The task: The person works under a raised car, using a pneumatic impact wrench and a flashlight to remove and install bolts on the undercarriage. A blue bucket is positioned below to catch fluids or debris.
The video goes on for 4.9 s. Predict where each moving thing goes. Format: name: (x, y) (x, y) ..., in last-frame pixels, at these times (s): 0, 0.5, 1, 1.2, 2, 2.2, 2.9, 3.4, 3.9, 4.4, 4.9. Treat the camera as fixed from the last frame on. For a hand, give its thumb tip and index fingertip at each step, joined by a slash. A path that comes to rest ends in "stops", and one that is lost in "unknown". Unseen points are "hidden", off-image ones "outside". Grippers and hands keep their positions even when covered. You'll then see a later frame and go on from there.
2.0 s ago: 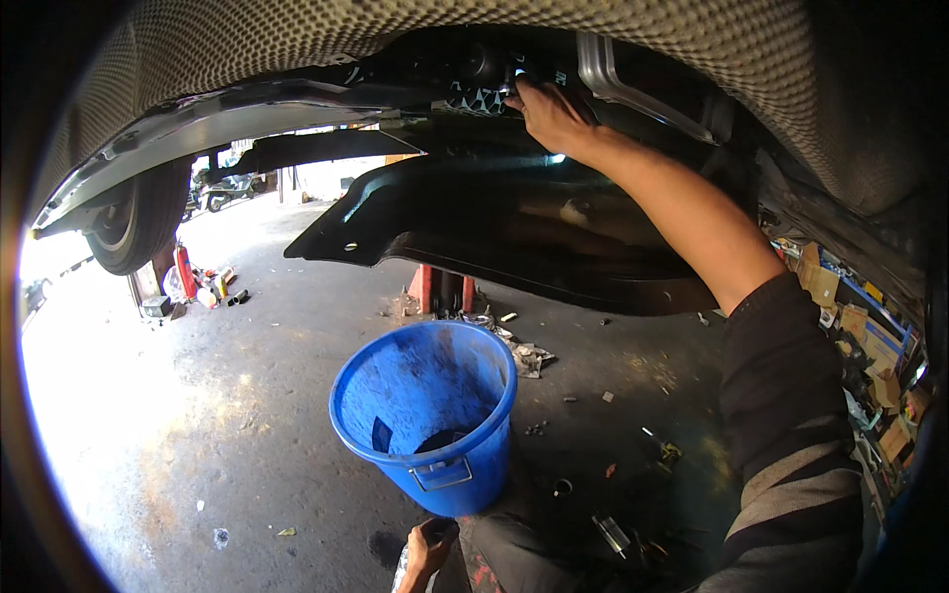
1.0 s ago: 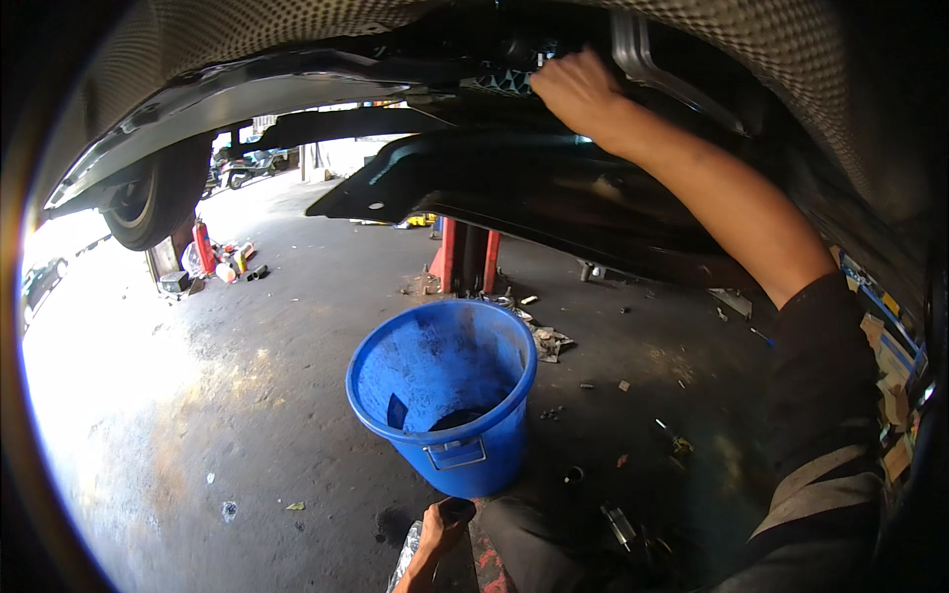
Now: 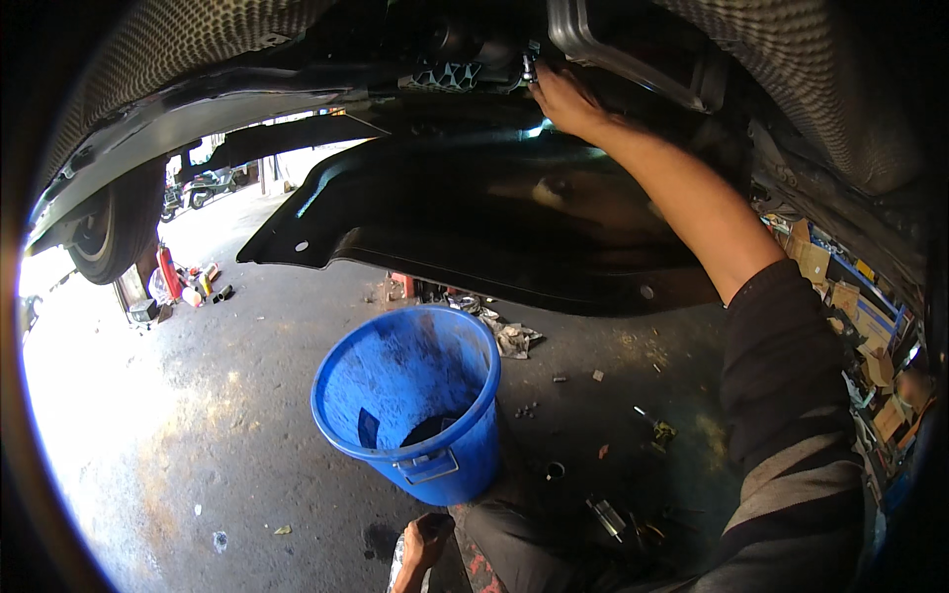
black plastic underbody panel: (497, 219) (495, 220) (493, 199) (494, 193) (497, 165) (497, 165) (497, 165) (497, 165) (497, 165) (503, 190) (505, 206)
ratchet wrench: (540, 76) (536, 73) (549, 66) (538, 80) (522, 526) (506, 543) (596, 511) hidden hidden hidden hidden
small chrome socket: (529, 64) (522, 63) (522, 68) (521, 71) (503, 514) (495, 541) hidden hidden (587, 142) (532, 72) hidden
left hand: (450, 524)/(446, 520) (451, 524)/(447, 520) (458, 522)/(454, 517) (454, 522)/(450, 518) (476, 522)/(487, 511) (499, 523)/(501, 521) (495, 525)/(483, 523) (507, 517)/(492, 498) (494, 516)/(489, 508) (478, 517)/(480, 511) (476, 516)/(478, 511)
right hand: (533, 87)/(535, 77) (550, 90)/(543, 74) (544, 74)/(555, 67) (516, 95)/(543, 91) (525, 520)/(519, 507) (508, 546)/(517, 533) (579, 517)/(590, 515) (513, 522)/(498, 510) (597, 142)/(587, 137) (526, 65)/(526, 74) (513, 59)/(515, 68)

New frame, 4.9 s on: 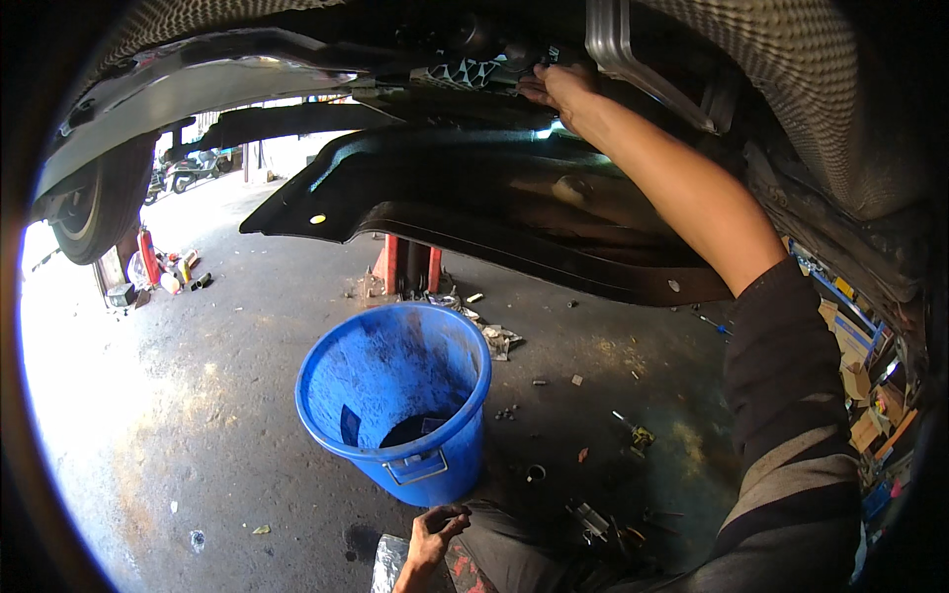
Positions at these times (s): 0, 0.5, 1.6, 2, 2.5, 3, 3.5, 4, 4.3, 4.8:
black plastic underbody panel: (504, 208) (505, 211) (501, 216) (502, 212) (508, 204) (509, 209) (514, 205) (577, 136) (588, 139) (517, 180)
left hand: (464, 517)/(465, 512) (464, 516)/(464, 511) (466, 519)/(466, 512) (468, 520)/(468, 514) (472, 523)/(472, 516) (471, 523)/(473, 517) (472, 523)/(473, 516) (486, 532)/(483, 525) stops
right hand: (527, 62)/(527, 71) (526, 65)/(528, 73) (528, 65)/(528, 72) (530, 65)/(527, 72) (537, 62)/(535, 68) (532, 63)/(529, 68) (535, 64)/(530, 70) (548, 49)/(547, 59) (549, 55)/(548, 61) (543, 60)/(543, 66)

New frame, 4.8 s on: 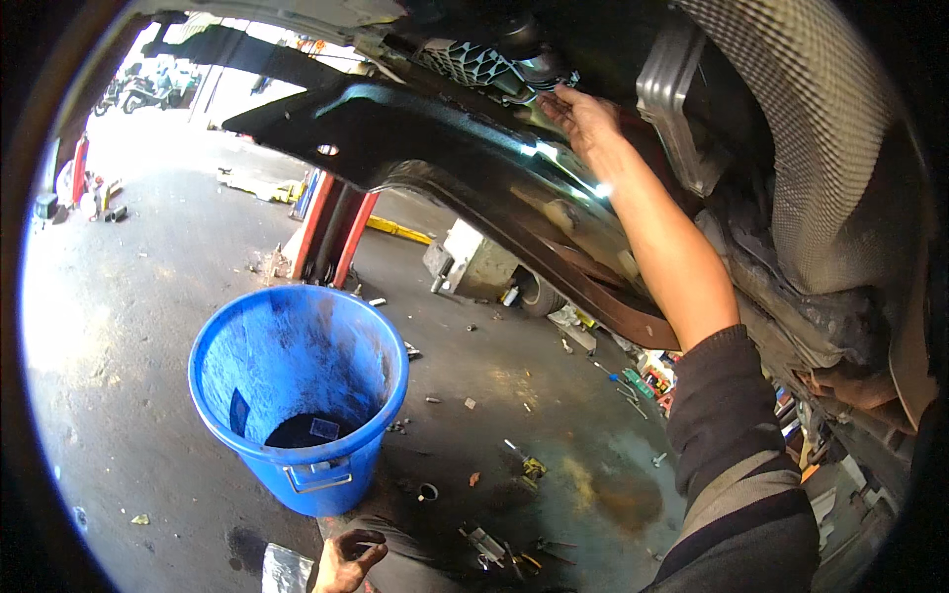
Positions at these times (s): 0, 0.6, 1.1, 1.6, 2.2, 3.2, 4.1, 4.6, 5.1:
black plastic underbody panel: (482, 185) (465, 207) (457, 215) (451, 218) (447, 220) (441, 222) stops
right hand: (552, 81)/(548, 87) (544, 82)/(539, 91) (545, 79)/(540, 88) (532, 84)/(532, 95) (541, 84)/(538, 95) (534, 83)/(531, 95) (534, 83)/(539, 93) (538, 80)/(536, 90) (527, 91)/(526, 98)

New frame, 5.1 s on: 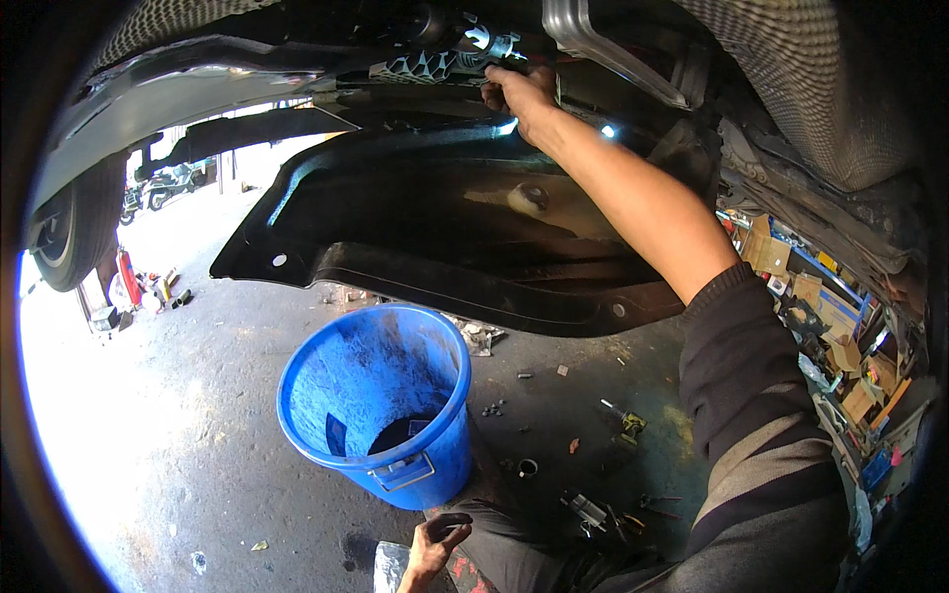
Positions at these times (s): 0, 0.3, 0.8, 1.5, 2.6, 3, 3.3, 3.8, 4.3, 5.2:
black plastic underbody panel: (463, 222) (462, 224) (467, 209) (475, 186) (626, 128) (626, 128) (626, 128) (626, 128) (626, 128) (494, 250)
small chrome socket: hidden (491, 95) (501, 109) (535, 101) (728, 379) (556, 495) hidden hidden hidden hidden
small LED flashlight: (602, 130) (602, 130) hidden hidden hidden hidden hidden hidden hidden (523, 128)
clear plastic bag: (390, 568) (390, 568) (390, 568) (390, 568) (390, 568) (390, 568) (390, 568) outside (242, 548) hidden
left hand: (467, 527)/(467, 520) (466, 528)/(467, 522) (467, 527)/(468, 521) (466, 525)/(465, 517) (503, 543)/(495, 534) outside outside outside (259, 404)/(174, 377) (327, 304)/(321, 255)
right hand: (484, 68)/(488, 75) (485, 76)/(486, 82) (487, 93)/(487, 97) (522, 84)/(525, 92) (731, 375)/(694, 346) (554, 496)/(554, 500) (553, 514)/(554, 513) (562, 512)/(565, 507) (613, 424)/(606, 400) (530, 132)/(530, 101)

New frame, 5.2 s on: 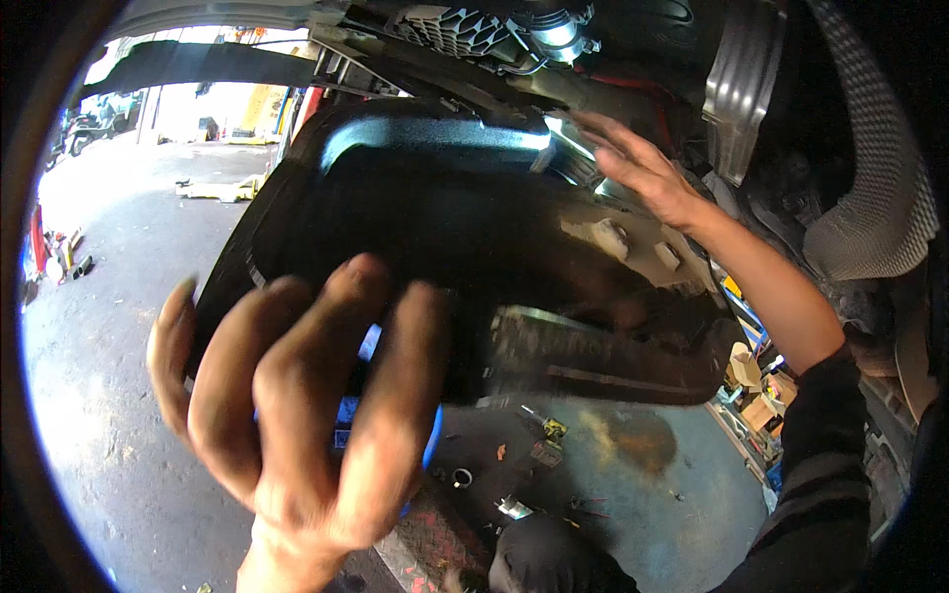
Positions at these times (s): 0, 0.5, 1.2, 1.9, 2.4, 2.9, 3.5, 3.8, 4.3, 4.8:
black plastic underbody panel: (467, 259) (433, 271) (481, 238) (430, 199) (428, 193) (437, 229) (454, 258) (458, 253) (450, 252) (472, 225)
left hand: (377, 373)/(388, 295) (365, 373)/(342, 332) (362, 369)/(338, 317) (354, 376)/(340, 317) (365, 365)/(354, 314) (358, 364)/(349, 318) (394, 385)/(388, 327) (387, 395)/(378, 338) (385, 408)/(364, 339) (370, 400)/(361, 332)
right hand: (608, 162)/(579, 117) (564, 158)/(556, 149) (520, 91)/(530, 87) (516, 58)/(529, 54) (529, 53)/(579, 42) (568, 50)/(591, 47) (574, 47)/(603, 38) (578, 48)/(605, 41) (576, 45)/(600, 34) (594, 40)/(612, 23)

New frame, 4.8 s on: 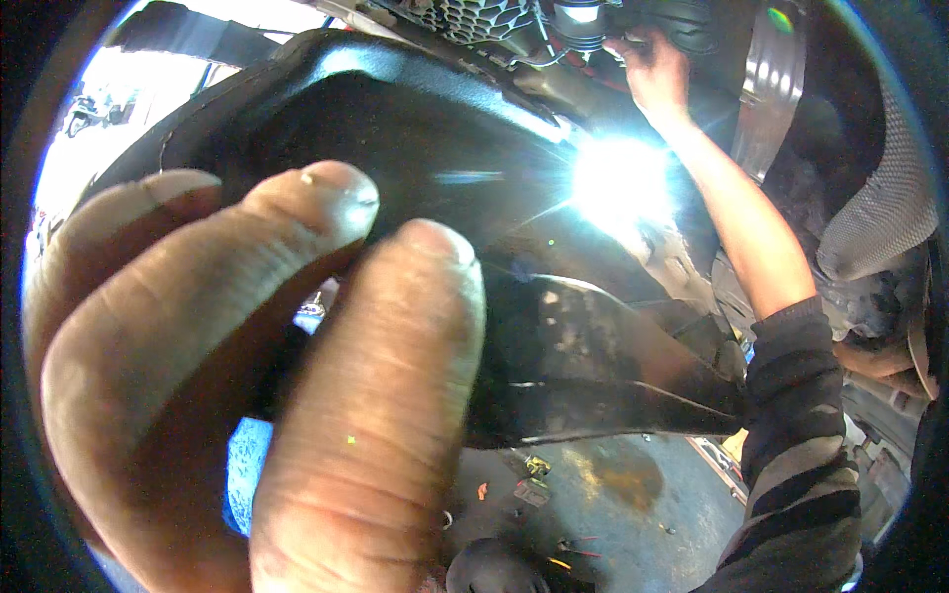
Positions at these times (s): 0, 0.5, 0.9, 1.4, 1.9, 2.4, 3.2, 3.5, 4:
black plastic underbody panel: (474, 222) (456, 248) (456, 253) (454, 256) (460, 248) (446, 276) (460, 303) stops
left hand: (367, 387)/(373, 207) (376, 391)/(418, 247) (382, 414)/(352, 262) (365, 418)/(355, 274) (358, 419)/(373, 275) (389, 301)/(407, 91) (589, 30)/(604, 19) (551, 8)/(554, 8) outside
right hand: (611, 43)/(629, 30) (606, 49)/(612, 40) (586, 57)/(608, 37) (556, 52)/(602, 12) (580, 48)/(611, 33) (598, 51)/(605, 42) (554, 39)/(559, 29) (565, 53)/(558, 62) (561, 50)/(553, 50)

